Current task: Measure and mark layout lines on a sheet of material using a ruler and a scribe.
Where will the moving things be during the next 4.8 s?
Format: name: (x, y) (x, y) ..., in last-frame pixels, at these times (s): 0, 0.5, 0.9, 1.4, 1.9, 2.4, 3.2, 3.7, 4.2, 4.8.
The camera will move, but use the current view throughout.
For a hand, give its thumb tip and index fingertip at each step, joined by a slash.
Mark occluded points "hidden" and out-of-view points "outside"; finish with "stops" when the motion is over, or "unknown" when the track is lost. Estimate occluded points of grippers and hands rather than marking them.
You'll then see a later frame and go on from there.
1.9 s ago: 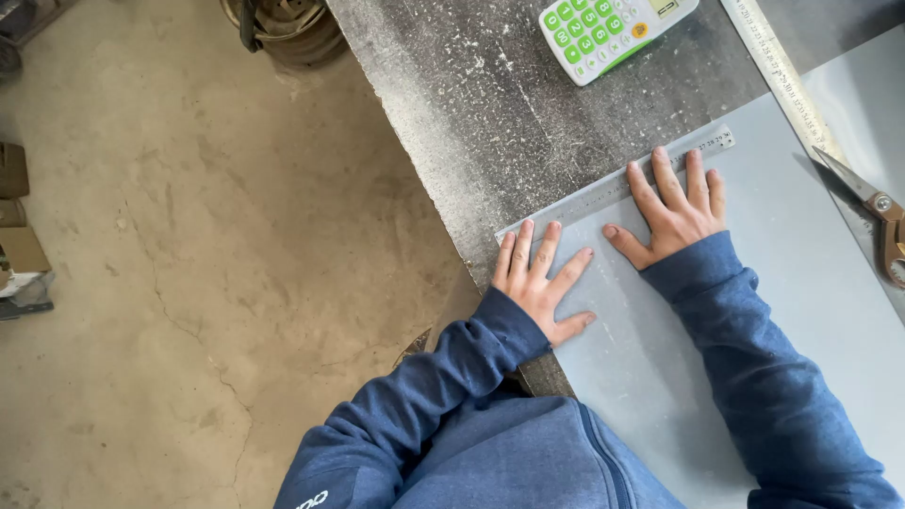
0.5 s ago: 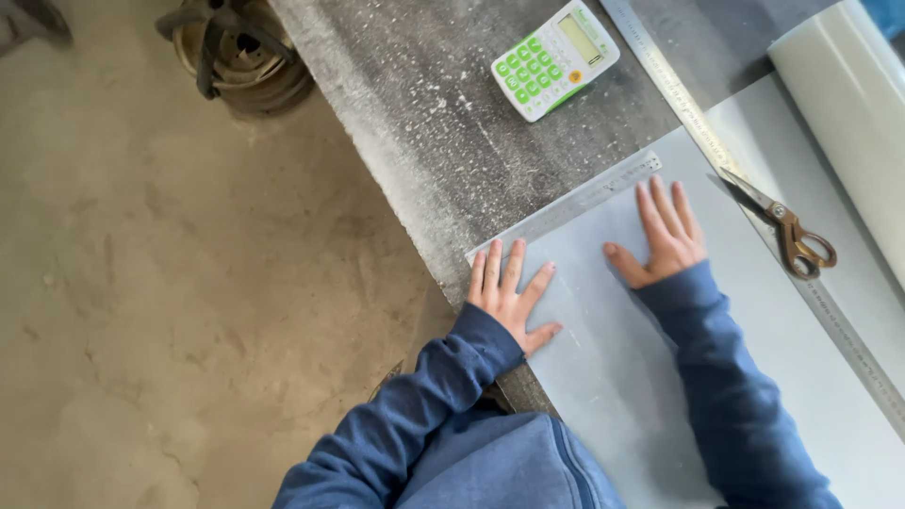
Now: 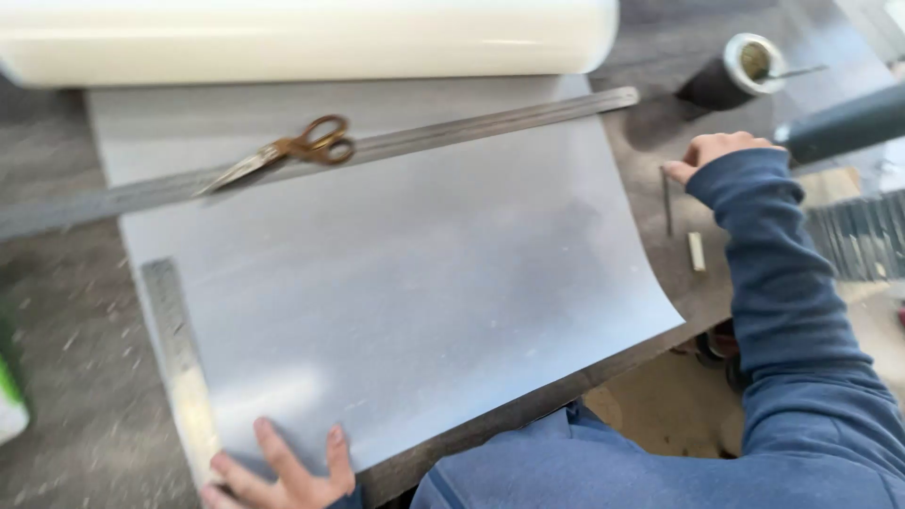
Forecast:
short steel ruler: (185, 385) (173, 390) (163, 394) (162, 394) (179, 373) (171, 378) (173, 386) (167, 392) stops
long dark nail (scribe): (667, 202) (658, 197) (427, 226) (129, 435) (140, 437) (156, 432) (156, 431) stops
right hand: (658, 164)/(683, 167) (653, 207)/(662, 218) (435, 259)/(429, 253) (152, 481)/(147, 463) (172, 465)/(155, 456) (181, 461)/(170, 451) (181, 459)/(173, 449) stops

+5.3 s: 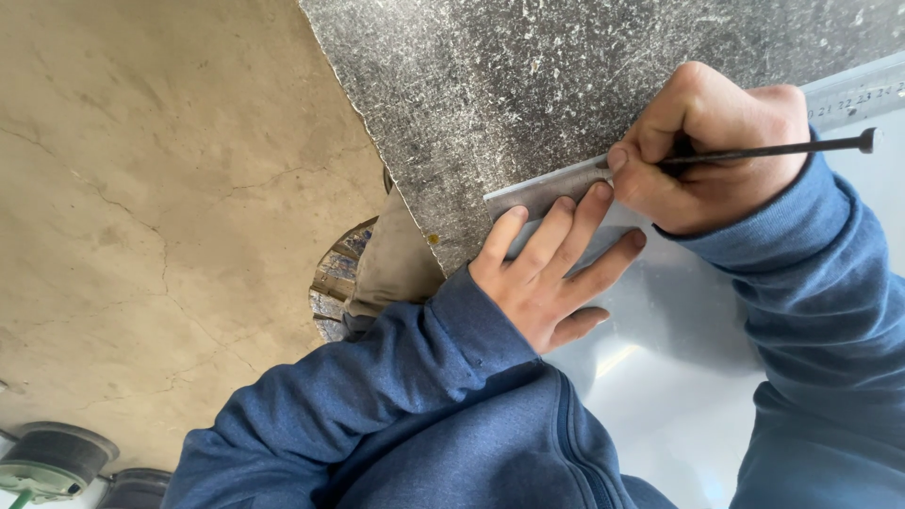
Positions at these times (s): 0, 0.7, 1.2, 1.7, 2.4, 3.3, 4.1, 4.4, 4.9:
short steel ruler: (749, 130) (750, 128) (747, 128) (750, 128) (755, 128) (751, 123) (766, 168) (762, 290) (824, 266)
long dark nail (scribe): (735, 154) (741, 150) (735, 149) (727, 132) (730, 110) (736, 135) (855, 293) (803, 455) (804, 451)
left hand: (617, 315)/(634, 232) (619, 314)/(634, 233) (616, 309)/(634, 234) (618, 311)/(633, 234) (620, 314)/(632, 235) (613, 309)/(632, 236) (630, 343)/(657, 269) (626, 412)/(647, 382) (636, 315)/(689, 314)
right hand: (617, 144)/(663, 159) (617, 140)/(667, 154) (615, 137)/(664, 153) (607, 131)/(653, 141) (607, 122)/(659, 134) (609, 130)/(662, 141) (755, 237)/(799, 260) (788, 401)/(795, 427) (795, 414)/(800, 422)

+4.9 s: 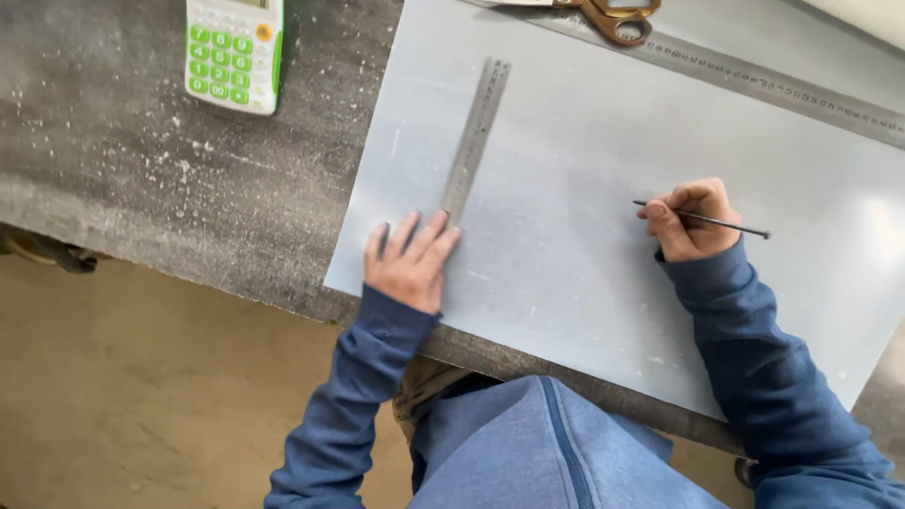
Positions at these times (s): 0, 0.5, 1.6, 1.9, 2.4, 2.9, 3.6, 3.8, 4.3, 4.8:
short steel ruler: (470, 158) (395, 158) (389, 117) (378, 121) (372, 122) (373, 119) stops
long dark nail (scribe): (701, 218) (433, 149) (404, 101) stops
left hand: (440, 264)/(457, 237) (470, 263)/(417, 217) (473, 270)/(427, 219) (424, 247)/(403, 221) (404, 244)/(399, 221) (413, 245)/(402, 221) (423, 246)/(403, 219) (424, 245)/(403, 217) (416, 240)/(398, 215) (438, 237)/(401, 217)
right hand: (654, 207)/(672, 206) (409, 170)/(391, 126) (388, 131)/(376, 79) (391, 126)/(384, 89) (385, 128)/(382, 94) (383, 127)/(378, 89) (383, 127)/(377, 86) (382, 126)/(377, 87) (384, 123)/(376, 86) (388, 113)/(376, 86)

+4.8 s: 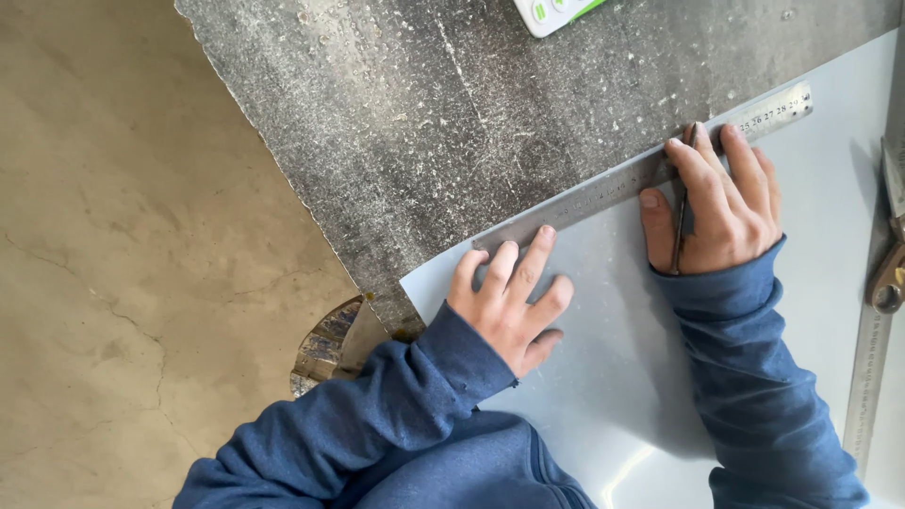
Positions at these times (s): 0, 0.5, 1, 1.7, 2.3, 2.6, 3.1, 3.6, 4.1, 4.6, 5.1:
long dark nail (scribe): (682, 201) (643, 140) (616, 153) (619, 159) (622, 159) (621, 158) (616, 161) (614, 166) (610, 155) (611, 159) (636, 152)
left hand: (560, 325)/(554, 283) (555, 322)/(554, 278) (554, 310)/(550, 276) (552, 301)/(548, 275) (552, 303)/(547, 275) (551, 301)/(547, 276) (551, 300)/(548, 275) (549, 304)/(547, 275) (552, 311)/(550, 276) (553, 311)/(550, 278) (562, 328)/(552, 287)
right hand: (658, 187)/(678, 145) (556, 185)/(585, 177) (542, 186)/(580, 188) (540, 187)/(579, 190) (541, 186)/(582, 189) (540, 187)/(581, 190) (538, 187)/(580, 191) (535, 191)/(573, 193) (532, 183)/(573, 188) (535, 184)/(576, 191) (544, 173)/(594, 179)

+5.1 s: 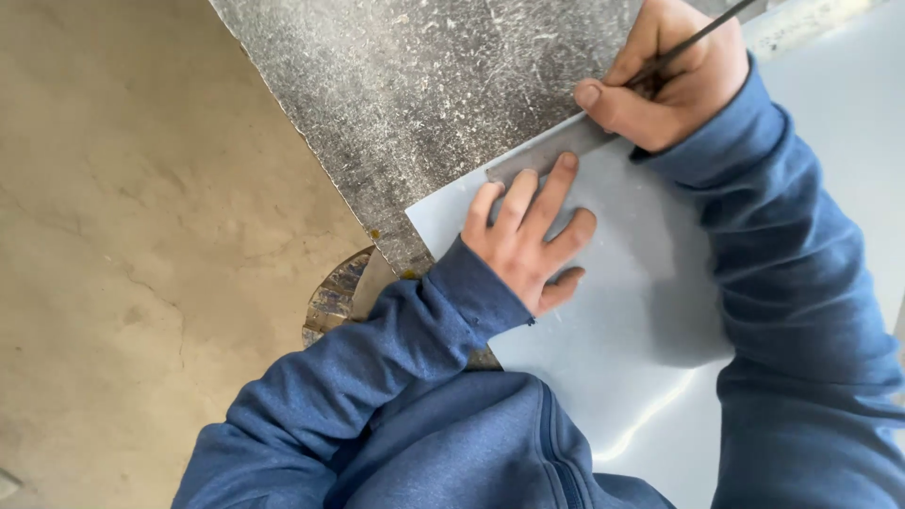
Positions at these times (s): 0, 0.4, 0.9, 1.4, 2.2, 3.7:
short steel ruler: (679, 88) (703, 224) (699, 269) stops
long dark nail (scribe): (682, 47) (731, 209) (698, 236) (687, 242) (693, 244) (687, 254)
left hand: (587, 260)/(577, 214) (496, 253)/(503, 214) (491, 260)/(494, 184) (473, 285)/(480, 201) (489, 191)/(547, 136) (561, 131)/(569, 97)
right hand: (570, 82)/(629, 85) (621, 212)/(648, 216) (624, 244)/(644, 249) (617, 249)/(638, 252) (614, 251)/(635, 255) (609, 258)/(642, 270)

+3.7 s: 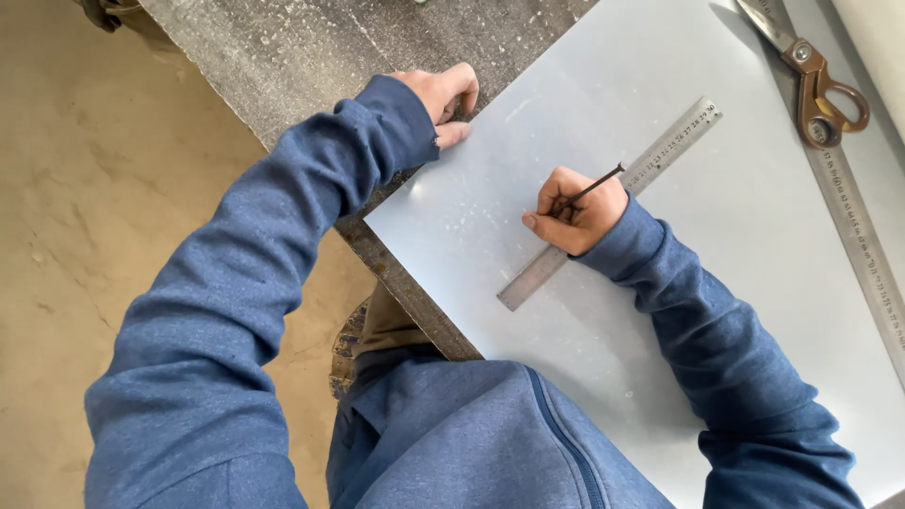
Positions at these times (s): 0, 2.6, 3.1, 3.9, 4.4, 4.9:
short steel ruler: (611, 204) (611, 204) (611, 204) (611, 204) (607, 185) (660, 433)
long dark nail (scribe): (581, 194) outside (847, 497) (845, 462) outside outside
right hand: (525, 214)/(552, 215) outside/(858, 508) (842, 476)/(863, 466) (859, 453)/(859, 432) (787, 501)/(798, 485) outside

